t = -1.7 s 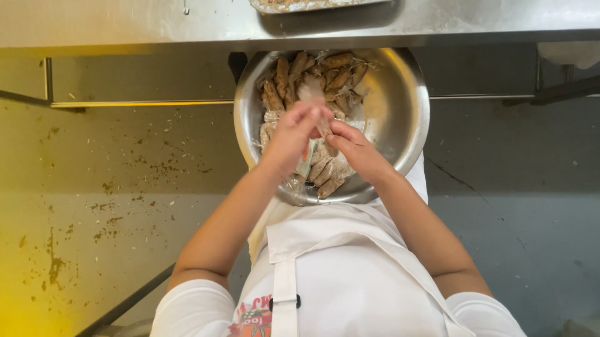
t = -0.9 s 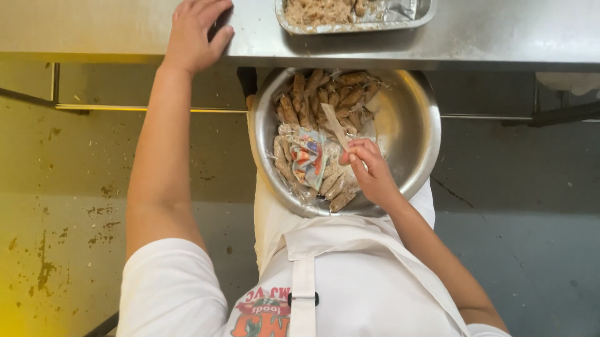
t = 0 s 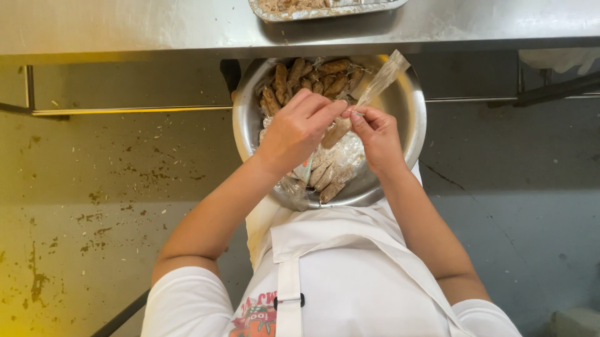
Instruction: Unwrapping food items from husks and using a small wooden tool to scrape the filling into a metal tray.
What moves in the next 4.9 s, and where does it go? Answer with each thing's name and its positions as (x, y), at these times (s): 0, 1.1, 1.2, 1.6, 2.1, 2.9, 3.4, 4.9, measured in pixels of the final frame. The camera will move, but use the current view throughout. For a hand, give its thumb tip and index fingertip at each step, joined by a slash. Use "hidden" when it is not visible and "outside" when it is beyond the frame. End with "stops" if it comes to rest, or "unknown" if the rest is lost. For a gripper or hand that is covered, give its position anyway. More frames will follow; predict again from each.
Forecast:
patterned white and orange cloth: (304, 168) (304, 168) (304, 168) (304, 168) (304, 168) (304, 168) (319, 157) (293, 141)
plastic-wrapped sausage: (337, 132) (361, 118) (358, 134) (349, 133) (336, 152) (332, 160) (332, 162) hidden
left hand: (330, 113)/(347, 108) (358, 137)/(358, 131) (366, 135)/(359, 116) (341, 127)/(348, 140) (338, 150)/(338, 145) (329, 158)/(331, 154) (319, 150)/(319, 139) (331, 115)/(340, 119)
right hand: (350, 112)/(346, 110) (368, 106)/(367, 110) (353, 124)/(353, 124) (357, 118)/(353, 124) (342, 147)/(340, 145) (337, 158)/(331, 155) (332, 150)/(328, 151) (333, 146)/(325, 130)

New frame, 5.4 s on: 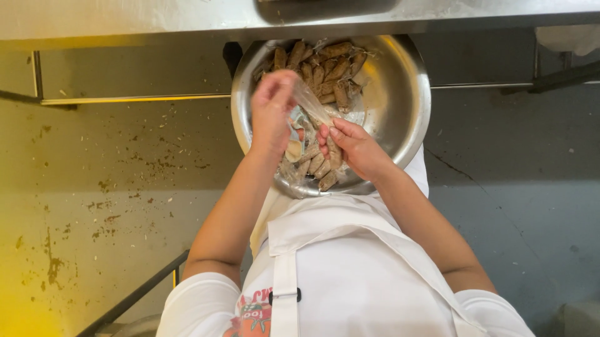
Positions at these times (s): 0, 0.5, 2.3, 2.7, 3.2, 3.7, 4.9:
patterned white and orange cloth: (297, 136) (297, 136) (297, 136) (297, 136) (297, 136) (297, 136) (312, 141)
plastic-wrapped sausage: (333, 148) (325, 136) (362, 114) (336, 98) (336, 137) (328, 150) (323, 158)
left hand: (290, 80)/(292, 75) (324, 113)/(336, 121) unknown
right hand: (330, 128)/(322, 135) (325, 129)/(315, 130) (356, 106)/(352, 111) (345, 98)/(349, 95) (340, 128)/(339, 124) (332, 138)/(334, 130) (316, 147)/(314, 150)

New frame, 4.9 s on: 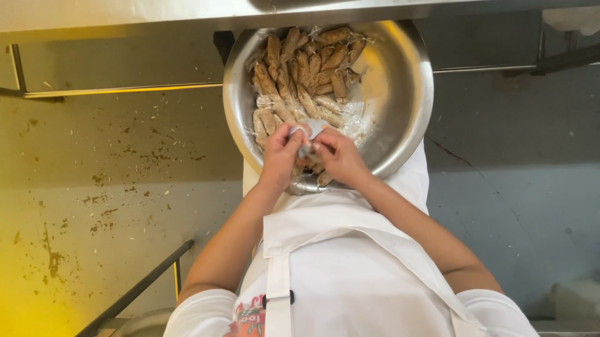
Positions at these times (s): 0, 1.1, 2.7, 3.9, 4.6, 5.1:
patterned white and orange cloth: (308, 139) (268, 117) stops
plastic-wrapped sausage: hidden (328, 134) (437, 113) (335, 149) (324, 161) (329, 153)
left hand: (300, 128)/(303, 137) (314, 102)/(320, 102) outside (332, 147)/(329, 141) (320, 153)/(321, 149) (325, 148)/(324, 147)
right hand: (314, 144)/(311, 147) (324, 112)/(318, 109) (437, 109)/(422, 116) (337, 141)/(335, 137) (325, 157)/(324, 150) (331, 145)/(327, 139)

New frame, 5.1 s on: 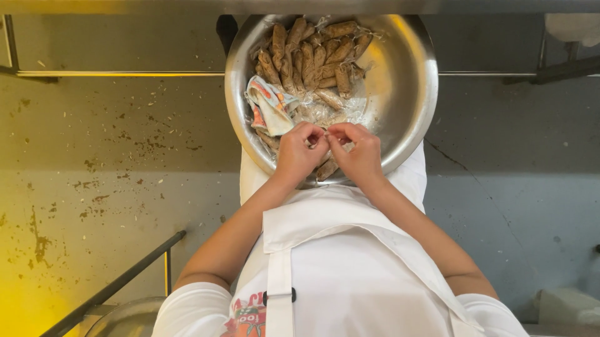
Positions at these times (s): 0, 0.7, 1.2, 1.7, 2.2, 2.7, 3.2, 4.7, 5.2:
patterned white and orange cloth: (269, 106) (311, 101) (291, 73) (289, 67) stops
plastic-wrapped sausage: (328, 145) (331, 114) (320, 86) hidden hidden hidden hidden hidden hidden
plastic-wrapped sausage: hidden hidden hidden hidden (322, 126) (332, 132) (383, 115) (335, 134) (328, 139)
left hand: (325, 140)/(324, 139) (315, 106)/(310, 88) (285, 66)/(279, 56) unknown
right hand: (331, 138)/(327, 131) (325, 105)/(321, 109) (316, 81)/(308, 84) (330, 100)/(326, 107) (327, 99)/(324, 108) (324, 106)/(325, 123) (384, 115)/(377, 123) (334, 126)/(331, 116) (328, 130)/(328, 126)

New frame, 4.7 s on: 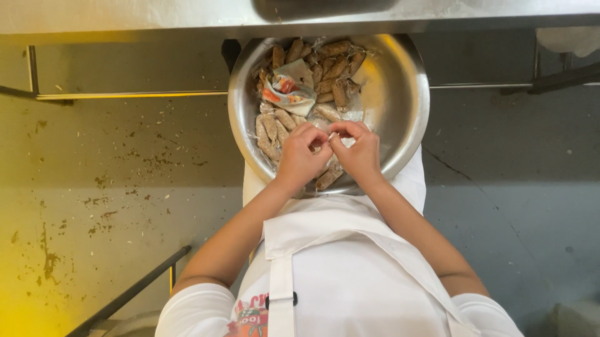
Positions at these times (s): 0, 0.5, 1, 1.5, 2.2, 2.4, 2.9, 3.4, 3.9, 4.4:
patterned white and orange cloth: (290, 88) (290, 88) (290, 88) (335, 143) (293, 103) (290, 90) stops
plastic-wrapped sausage: (333, 145) (326, 150) (334, 141) (345, 142) (365, 85) hidden hidden hidden hidden hidden
left hand: (326, 141)/(325, 138) (324, 140)/(326, 134) (322, 109)/(323, 105) (339, 123)/(340, 113) (303, 120)/(320, 102) outside (273, 37)/outside (222, 77)/(256, 38) (302, 147)/(307, 138) (326, 140)/(326, 138)
right hand: (332, 137)/(329, 128) (326, 141)/(326, 137) (328, 124)/(319, 126) (340, 125)/(335, 128) (369, 81)/(367, 62) outside outside (397, 1)/outside (327, 120)/(330, 114) (323, 118)/(329, 107)

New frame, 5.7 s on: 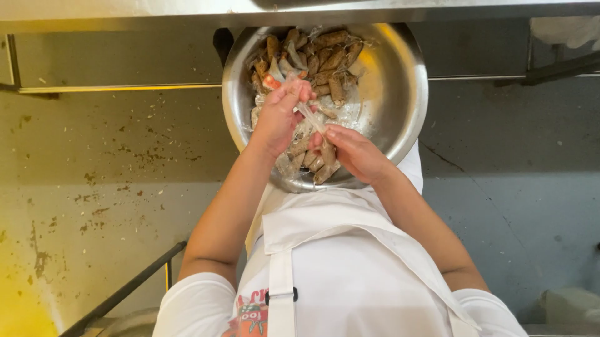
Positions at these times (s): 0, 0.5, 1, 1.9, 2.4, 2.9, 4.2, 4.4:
patterned white and orange cloth: (283, 75) (283, 75) (283, 75) (283, 75) (283, 75) (283, 75) (283, 75) (294, 83)
plastic-wrapped sausage: (327, 150) (336, 124) (320, 130) (342, 110) (332, 108) (342, 119) (328, 137) (336, 132)
left hand: (298, 78)/(306, 99) (326, 114)/(336, 126) (316, 99)/(321, 119) (209, 17)/(207, 3) (322, 86)/(338, 86) unknown
right hand: (327, 129)/(320, 139) (332, 112)/(333, 116) (338, 108)/(335, 112) (355, 96)/(352, 101) (345, 86)/(340, 88) (357, 107)/(354, 107) (331, 122)/(325, 121) (338, 114)/(331, 118)

